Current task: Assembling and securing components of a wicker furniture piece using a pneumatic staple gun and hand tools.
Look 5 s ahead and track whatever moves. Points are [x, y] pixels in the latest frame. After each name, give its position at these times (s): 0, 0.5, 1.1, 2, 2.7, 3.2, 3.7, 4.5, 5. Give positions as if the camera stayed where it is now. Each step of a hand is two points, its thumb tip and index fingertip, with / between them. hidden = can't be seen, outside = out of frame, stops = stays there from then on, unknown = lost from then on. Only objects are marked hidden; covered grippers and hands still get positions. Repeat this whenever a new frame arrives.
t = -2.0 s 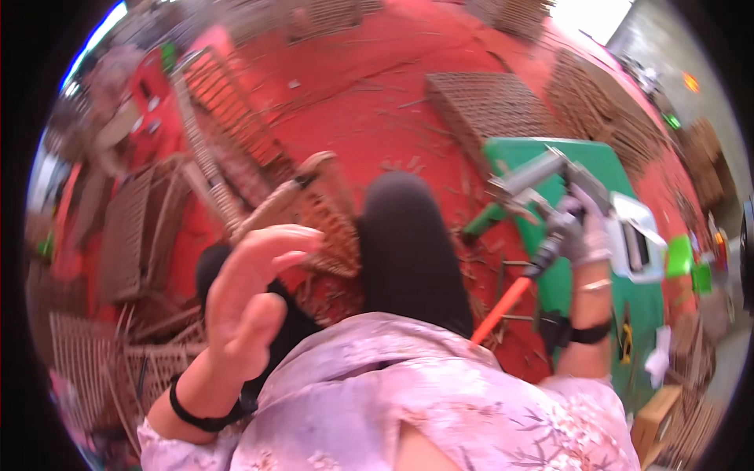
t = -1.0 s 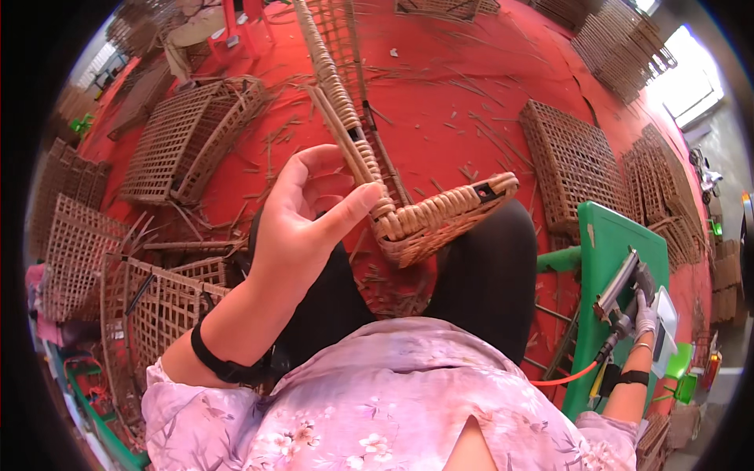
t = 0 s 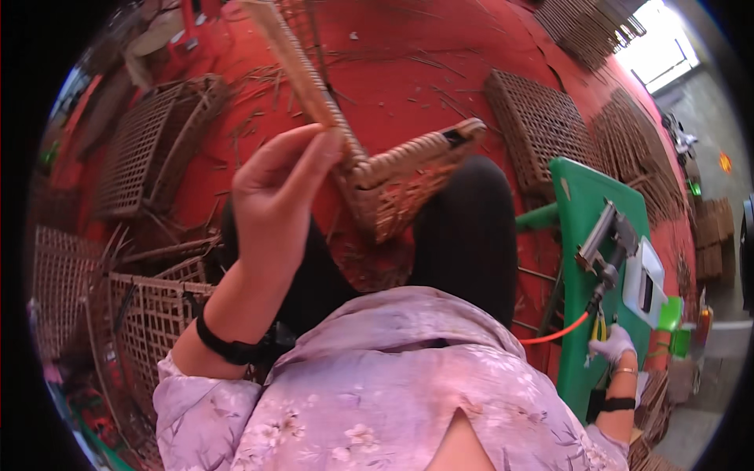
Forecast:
woven wicker basket frame: [359, 147] [359, 147] [359, 147] [359, 147] [359, 147] [359, 147] [359, 147] [384, 130] [343, 105]
yellow-handled snips: [600, 325] [651, 256] [447, 127] [412, 130] [413, 130] [415, 118] hidden hidden hidden
flat wicker strip: [291, 65] [309, 64] [284, 68] [287, 66] [288, 72] [271, 84] hidden hidden hidden
left hand: [322, 145]/[322, 122] [346, 150]/[346, 127] [322, 148]/[330, 140] [326, 151]/[337, 144] [331, 147]/[343, 134] [294, 134]/[314, 131] [310, 170]/[334, 174] [406, 178]/[406, 110] [380, 178]/[390, 139]
right hand: [591, 346]/[607, 337] [643, 249]/[650, 234] [471, 137]/[468, 94] [445, 155]/[459, 99] [466, 162]/[447, 101] [463, 146]/[481, 91] [636, 297]/[650, 285] [473, 164]/[474, 145] [402, 182]/[409, 166]

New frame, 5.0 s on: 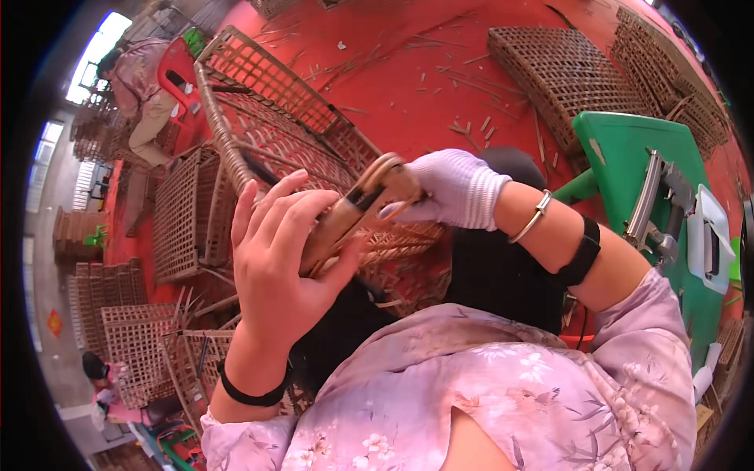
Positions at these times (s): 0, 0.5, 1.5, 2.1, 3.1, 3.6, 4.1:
woven wicker basket frame: [306, 159] [290, 177] [285, 130] [324, 71] [394, 82] [380, 206] [342, 244]
left hand: [347, 237]/[333, 201] [251, 231]/[231, 198] [156, 12]/[144, 10] [261, 205]/[237, 189] [249, 127]/[274, 127] [220, 290]/[242, 287] [254, 315]/[244, 298]
right hand: [393, 214]/[401, 191] [390, 233]/[379, 194] [342, 119]/[357, 135] [377, 25]/[369, 60] [426, 89]/[394, 93] [375, 283]/[361, 301] [418, 236]/[398, 186]

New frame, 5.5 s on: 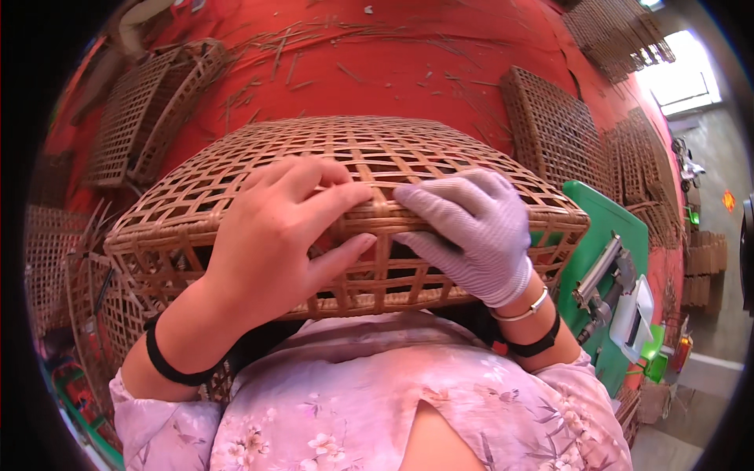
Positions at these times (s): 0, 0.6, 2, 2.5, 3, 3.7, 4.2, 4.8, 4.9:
woven wicker basket frame: [359, 206] [421, 200] [466, 218] [462, 209] [326, 211] [283, 219] [395, 200] [442, 233] [434, 231]
left hand: [350, 237]/[356, 191] [414, 237]/[443, 197] [516, 222]/[528, 198] [538, 223]/[538, 195] [517, 255]/[530, 210] [173, 252]/[165, 214] [151, 216]/[145, 179] [464, 236]/[489, 187] [493, 238]/[520, 189]
right hand: [408, 236]/[409, 195] [511, 239]/[515, 206] [551, 225]/[553, 198] [569, 227]/[572, 201] [575, 230]/[578, 205] [583, 227]/[569, 190] [628, 292]/[621, 304] [610, 276]/[597, 282] [614, 274]/[600, 280]

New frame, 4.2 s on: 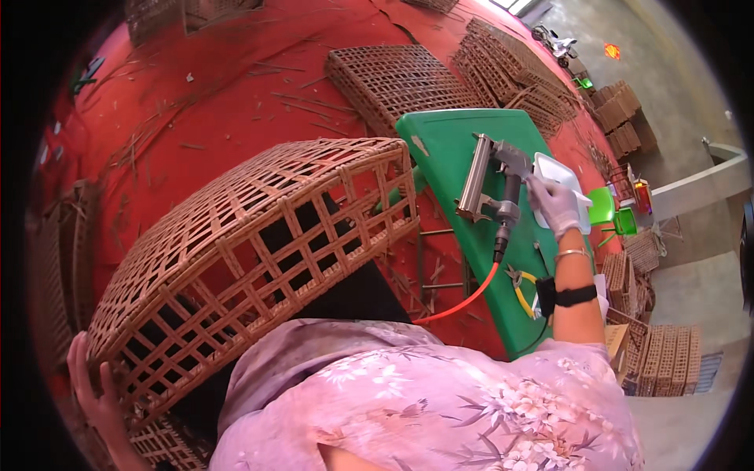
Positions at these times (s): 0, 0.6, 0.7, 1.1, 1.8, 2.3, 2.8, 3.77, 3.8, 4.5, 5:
woven wicker basket frame: [253, 241] [249, 254] [248, 256] [240, 260] [235, 263] [226, 266] [222, 268] [224, 266] [224, 266] [234, 260] [223, 268]
gray pneumatic staple gun: [495, 183] [491, 184] [492, 183] [493, 179] [515, 180] [455, 183] [425, 200] [413, 221] [414, 221] [487, 202] [542, 208]
left hand: [96, 361]/[79, 335] [272, 246]/[265, 193] [306, 229]/[301, 173] [289, 228]/[284, 180] [346, 213]/[311, 161] [351, 197]/[322, 168] [350, 199]/[324, 171] [342, 193]/[325, 171] [342, 192]/[325, 171] [337, 202]/[325, 165] [335, 194]/[330, 178]
right hand: [528, 181]/[531, 196] [506, 179]/[499, 191] [508, 174]/[502, 188] [507, 171]/[501, 179] [524, 180]/[518, 175] [468, 225]/[465, 193] [458, 230]/[453, 201] [462, 222]/[452, 199] [462, 222]/[452, 198] [493, 225]/[499, 195] [525, 247]/[547, 188]

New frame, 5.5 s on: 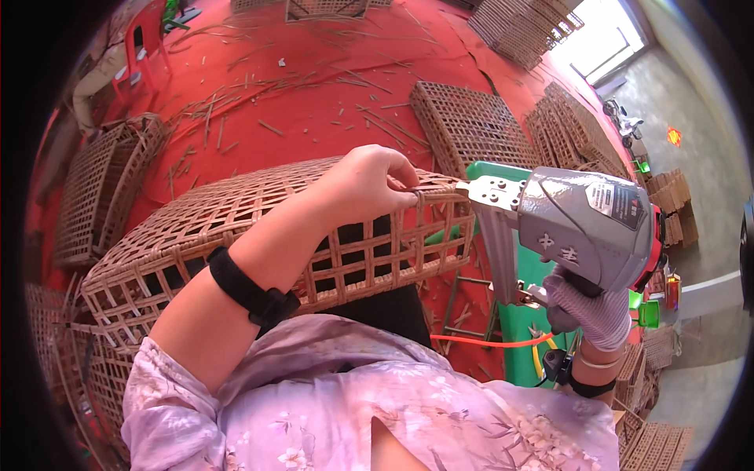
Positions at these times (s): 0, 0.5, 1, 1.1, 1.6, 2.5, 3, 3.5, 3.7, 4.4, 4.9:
woven wicker basket frame: [283, 233] [291, 227] [235, 245] [235, 245] [190, 272] [184, 281] [182, 281] [181, 283] [180, 284] [209, 264] [263, 250]
gray pneumatic staple gun: [565, 233] [548, 235] [541, 240] [534, 239] [329, 230] [128, 285] [112, 298] [130, 288] [152, 284] [557, 199] [569, 270]
left hand: [415, 203]/[410, 187] [419, 198]/[405, 176] [285, 245]/[279, 196] [188, 259]/[176, 211] [144, 277]/[141, 251] [146, 276]/[143, 248] [168, 272]/[137, 255] [163, 270]/[133, 250] [163, 271]/[132, 251] [143, 276]/[138, 248] [139, 277]/[140, 248]
right hand: [548, 287]/[561, 247] [525, 285]/[537, 250] [536, 287]/[545, 253] [523, 288]/[533, 254] [362, 285]/[370, 234] [191, 309]/[162, 277] [146, 306]/[171, 278] [196, 299]/[158, 248] [211, 298]/[184, 256] [559, 264]/[573, 215] [584, 264]/[580, 265]

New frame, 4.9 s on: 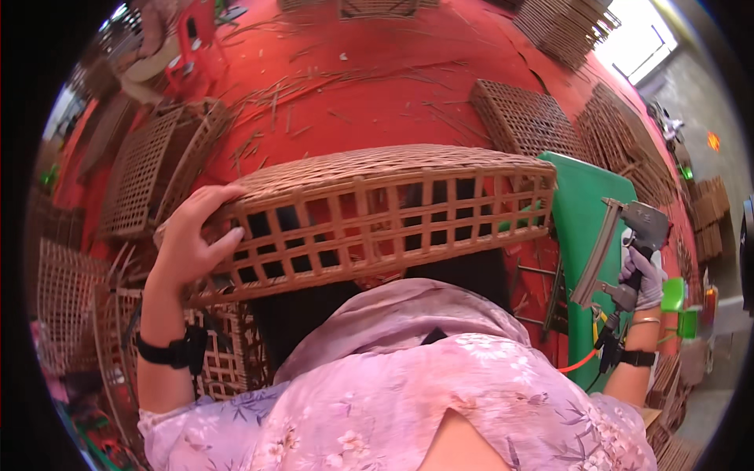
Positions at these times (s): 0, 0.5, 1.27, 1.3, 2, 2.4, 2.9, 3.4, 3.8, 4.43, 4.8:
woven wicker basket frame: [371, 206] [384, 198] [369, 193] [364, 194] [297, 211] [342, 196] [353, 166] [340, 127] [387, 174] [377, 180] [367, 200]
gray pneumatic staple gun: [622, 253] [615, 270] [601, 235] stops
left hand: [234, 222]/[238, 195] [265, 187]/[265, 181] [323, 205]/[321, 177] [323, 206]/[322, 177] [147, 207]/[157, 209] [211, 242]/[230, 243] [203, 224]/[221, 217] [252, 158]/[292, 148] [275, 175]/[313, 207] [190, 170]/[216, 173] [179, 258]/[208, 254]
right hand: [635, 249]/[631, 250] [628, 264]/[623, 266] [507, 181]/[511, 138] [488, 186]/[491, 144] [505, 196]/[526, 161] [516, 147]/[528, 121] [532, 121]/[542, 113] [481, 109]/[455, 124] [569, 188]/[531, 177] [569, 187]/[568, 176] [556, 165]/[554, 153]

